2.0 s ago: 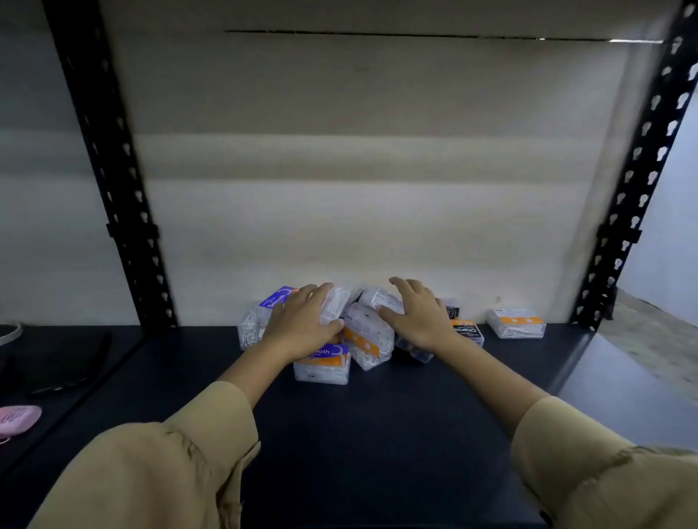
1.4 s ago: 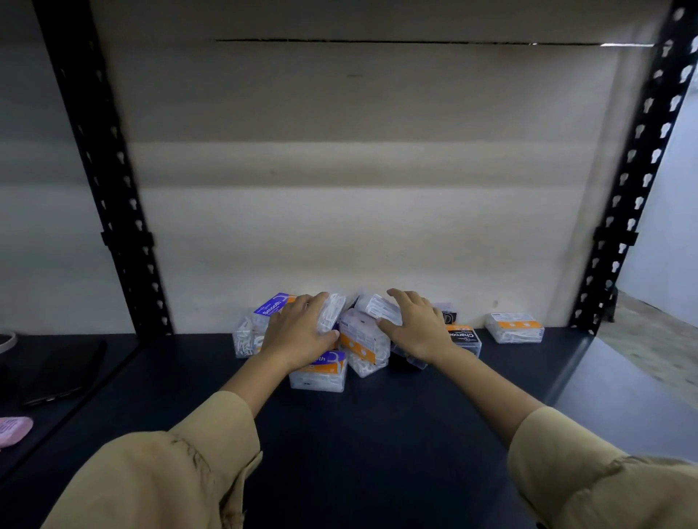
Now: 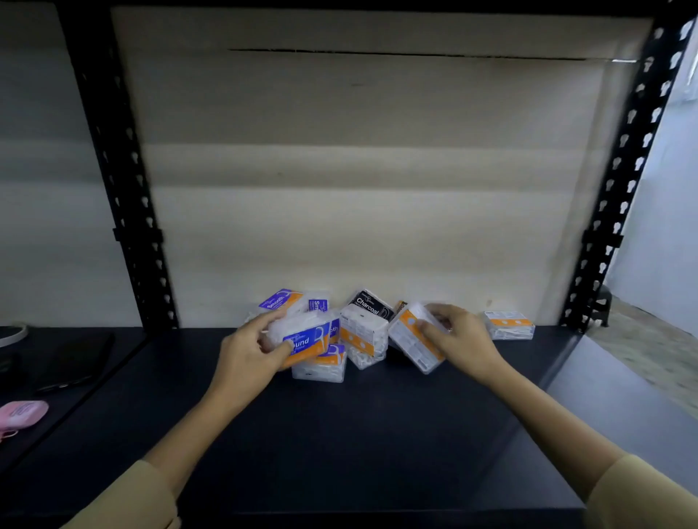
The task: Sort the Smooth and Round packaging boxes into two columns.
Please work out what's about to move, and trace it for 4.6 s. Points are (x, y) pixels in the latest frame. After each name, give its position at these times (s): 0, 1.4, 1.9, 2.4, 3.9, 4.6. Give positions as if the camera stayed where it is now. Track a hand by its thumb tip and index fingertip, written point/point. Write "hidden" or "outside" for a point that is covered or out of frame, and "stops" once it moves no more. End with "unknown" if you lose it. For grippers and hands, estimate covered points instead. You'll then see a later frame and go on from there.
Round floss pick box, blue and orange label: (300, 337) (305, 393) (311, 394) (300, 399) (261, 412) (178, 428)
Smooth floss pick box, purple and orange label: (419, 337) (403, 413) (402, 414) (400, 410) (382, 428) (317, 425)
left hand: (288, 344)/(286, 313) (307, 395)/(306, 348) (319, 386)/(325, 346) (310, 397)/(319, 355) (269, 411)/(288, 381) (180, 429)/(208, 398)
right hand: (416, 320)/(422, 324) (406, 416)/(403, 383) (410, 431)/(401, 379) (383, 419)/(407, 382) (389, 445)/(368, 400) (311, 428)/(314, 392)

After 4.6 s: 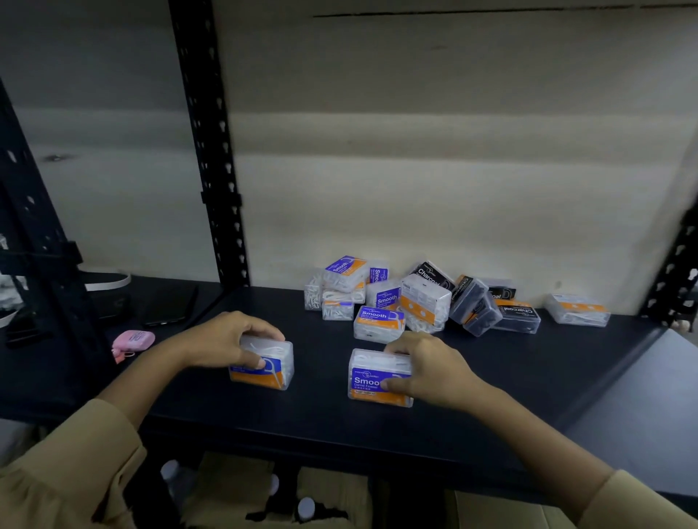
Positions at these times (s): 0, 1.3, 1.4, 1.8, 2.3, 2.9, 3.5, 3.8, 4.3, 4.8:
Round floss pick box, blue and orange label: (263, 363) (247, 349) stops
Smooth floss pick box, purple and orange label: (380, 324) (382, 327) (383, 328) (383, 338) (378, 339) (381, 339) (382, 344) (385, 352) stops
Round floss pick box, blue and orange label: (424, 299) (426, 300) (427, 301) (437, 317) (460, 355) (472, 379) (477, 373) (476, 374) (434, 329) (367, 314)
left hand: (264, 364)/(287, 341) (386, 339)/(390, 300) (387, 344)/(391, 305) (382, 341)/(391, 316) (377, 338)/(391, 316) (380, 339)/(395, 314) (372, 336)/(385, 328) (369, 342)/(386, 340) (420, 325)/(430, 293) (367, 315)/(373, 291)
right hand: (378, 378)/(380, 348) (437, 308)/(444, 294) (437, 312)/(445, 295) (449, 329)/(456, 308) (475, 365)/(477, 337) (487, 400)/(484, 367) (480, 386)/(477, 336) (479, 381)/(473, 348) (435, 333)/(437, 304) (449, 356)/(446, 330)

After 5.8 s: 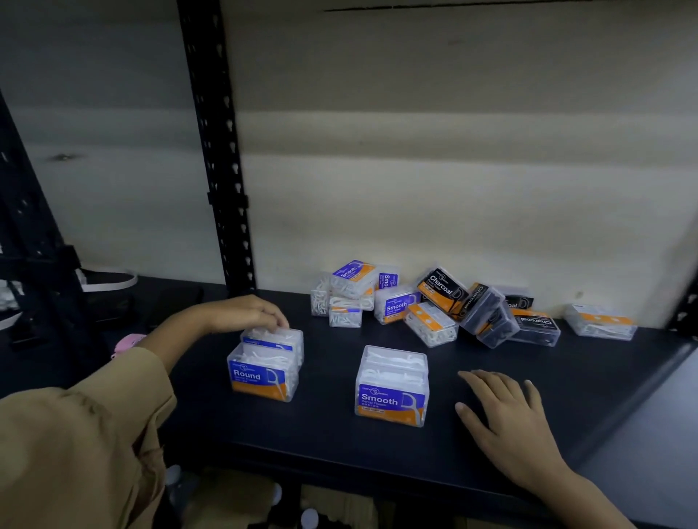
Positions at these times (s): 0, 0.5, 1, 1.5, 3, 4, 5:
Round floss pick box, blue and orange label: (431, 324) (431, 324) (431, 319) (438, 331) (472, 374) (491, 375) (432, 335)
Smooth floss pick box, purple and orange label: (354, 277) (354, 277) (357, 275) (355, 275) (384, 333) (395, 344) (396, 345)
left hand: (276, 329)/(288, 335) (306, 331)/(281, 346) (357, 277)/(336, 262) (363, 286)/(330, 277) (380, 340)/(370, 318) (376, 338)/(388, 336) (418, 327)/(429, 310)
right hand: (465, 404)/(458, 366) (465, 408)/(456, 373) (433, 335)/(440, 307) (433, 335)/(446, 323) (474, 370)/(477, 337) (490, 381)/(488, 351) (433, 338)/(433, 319)

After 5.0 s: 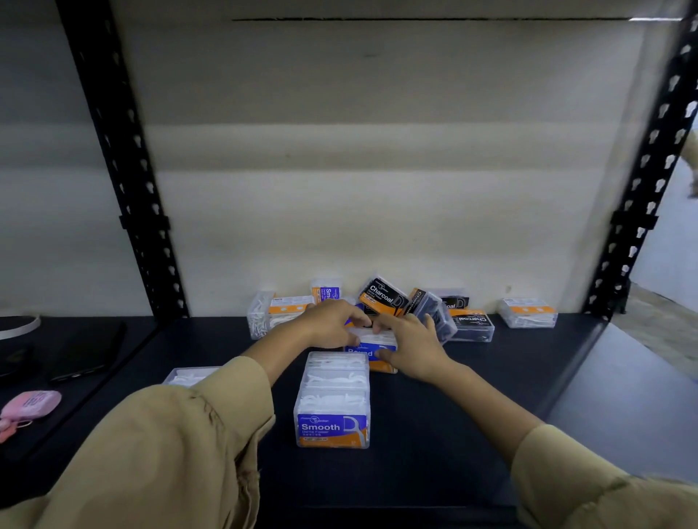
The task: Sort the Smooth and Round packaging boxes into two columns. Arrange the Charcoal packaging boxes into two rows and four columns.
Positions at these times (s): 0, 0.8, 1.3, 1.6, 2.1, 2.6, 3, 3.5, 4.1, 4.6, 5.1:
Round floss pick box, blue and orange label: (372, 349) (284, 354) (219, 360) (215, 360) (208, 366) (208, 359) stops
Charcoal floss pick box, black and orange label: (383, 298) (383, 298) (383, 298) (383, 298) (383, 298) (383, 298) (388, 298) (383, 300) (420, 358) (430, 384) (443, 409)
Charcoal floss pick box, black and orange label: (423, 307) (423, 307) (423, 307) (423, 307) (423, 307) (418, 312) (416, 312) (421, 317) (508, 390) (517, 402) (528, 414)
left hand: (360, 341)/(370, 321) (268, 346)/(284, 328) (202, 350)/(227, 339) (201, 346)/(224, 344) (196, 351)/(216, 360) (362, 288)/(363, 264) (383, 297)/(376, 264) (377, 293)/(370, 274) (413, 352)/(408, 327) (432, 384)/(433, 350) (452, 412)/(452, 381)
right hand: (376, 350)/(374, 330) (419, 405)/(413, 383) (410, 416)/(412, 389) (409, 414)/(413, 385) (423, 421)/(416, 385) (420, 319)/(432, 292) (396, 338)/(428, 280) (406, 333)/(428, 281) (551, 421)/(486, 344) (537, 431)/(488, 353) (541, 412)/(506, 382)

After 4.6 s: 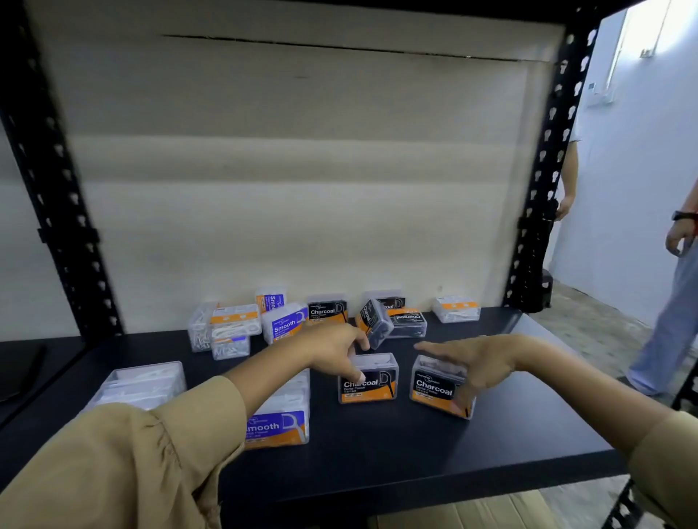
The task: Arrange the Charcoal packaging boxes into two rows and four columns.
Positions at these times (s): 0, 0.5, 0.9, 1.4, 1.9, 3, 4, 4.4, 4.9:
Charcoal floss pick box, black and orange label: (368, 378) (379, 400) (389, 414) stops
Charcoal floss pick box, black and orange label: (442, 386) (453, 397) (455, 408) stops
Charcoal floss pick box, black and orange label: (374, 323) (374, 323) (374, 323) (374, 323) (377, 330) (356, 336) (356, 337) (369, 358) (377, 372)
Charcoal floss pick box, black and orange label: (405, 323) (405, 323) (405, 323) (405, 323) (401, 320) (416, 336) (410, 339) (423, 358) (435, 367)
left hand: (366, 377)/(369, 346) (383, 400)/(385, 373) (397, 411)/(394, 384) (395, 340)/(397, 325) (364, 322)/(390, 303) (359, 326)/(356, 316) (360, 328)/(352, 320) (373, 351)/(369, 341) (377, 350)/(366, 359)
right hand: (453, 408)/(416, 345) (459, 392)/(431, 370) (458, 403)/(430, 379) (403, 348)/(397, 338) (397, 329)/(394, 302) (412, 319)/(426, 330) (418, 334)/(406, 318) (430, 353)/(418, 343) (423, 345)/(425, 360)

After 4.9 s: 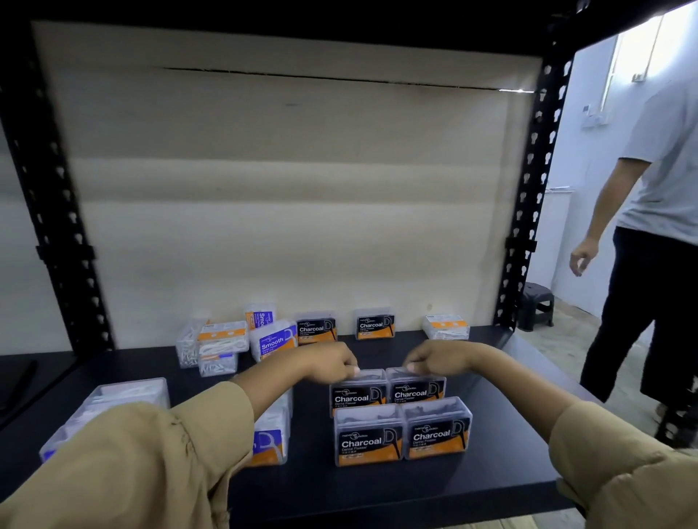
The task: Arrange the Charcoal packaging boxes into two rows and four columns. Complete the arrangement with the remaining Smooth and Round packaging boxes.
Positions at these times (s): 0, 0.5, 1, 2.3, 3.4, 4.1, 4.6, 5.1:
Charcoal floss pick box, black and orange label: (316, 328) (316, 328) (316, 328) (324, 333) (360, 375) stops
Charcoal floss pick box, black and orange label: (375, 324) (375, 324) (375, 324) (378, 335) (417, 373) (420, 377) stops
left hand: (359, 369)/(349, 378) (363, 383)/(356, 396) (357, 351)/(359, 353) (324, 322)/(333, 313) (354, 360)/(358, 368) (357, 366)/(363, 377) (340, 332)/(348, 324) (283, 326)/(284, 306)
right hand: (406, 364)/(408, 380) (415, 376)/(410, 390) (400, 357)/(397, 363) (376, 326)/(375, 309) (412, 363)/(412, 374) (413, 367)/(415, 380) (424, 338)/(419, 332) (435, 340)/(451, 315)

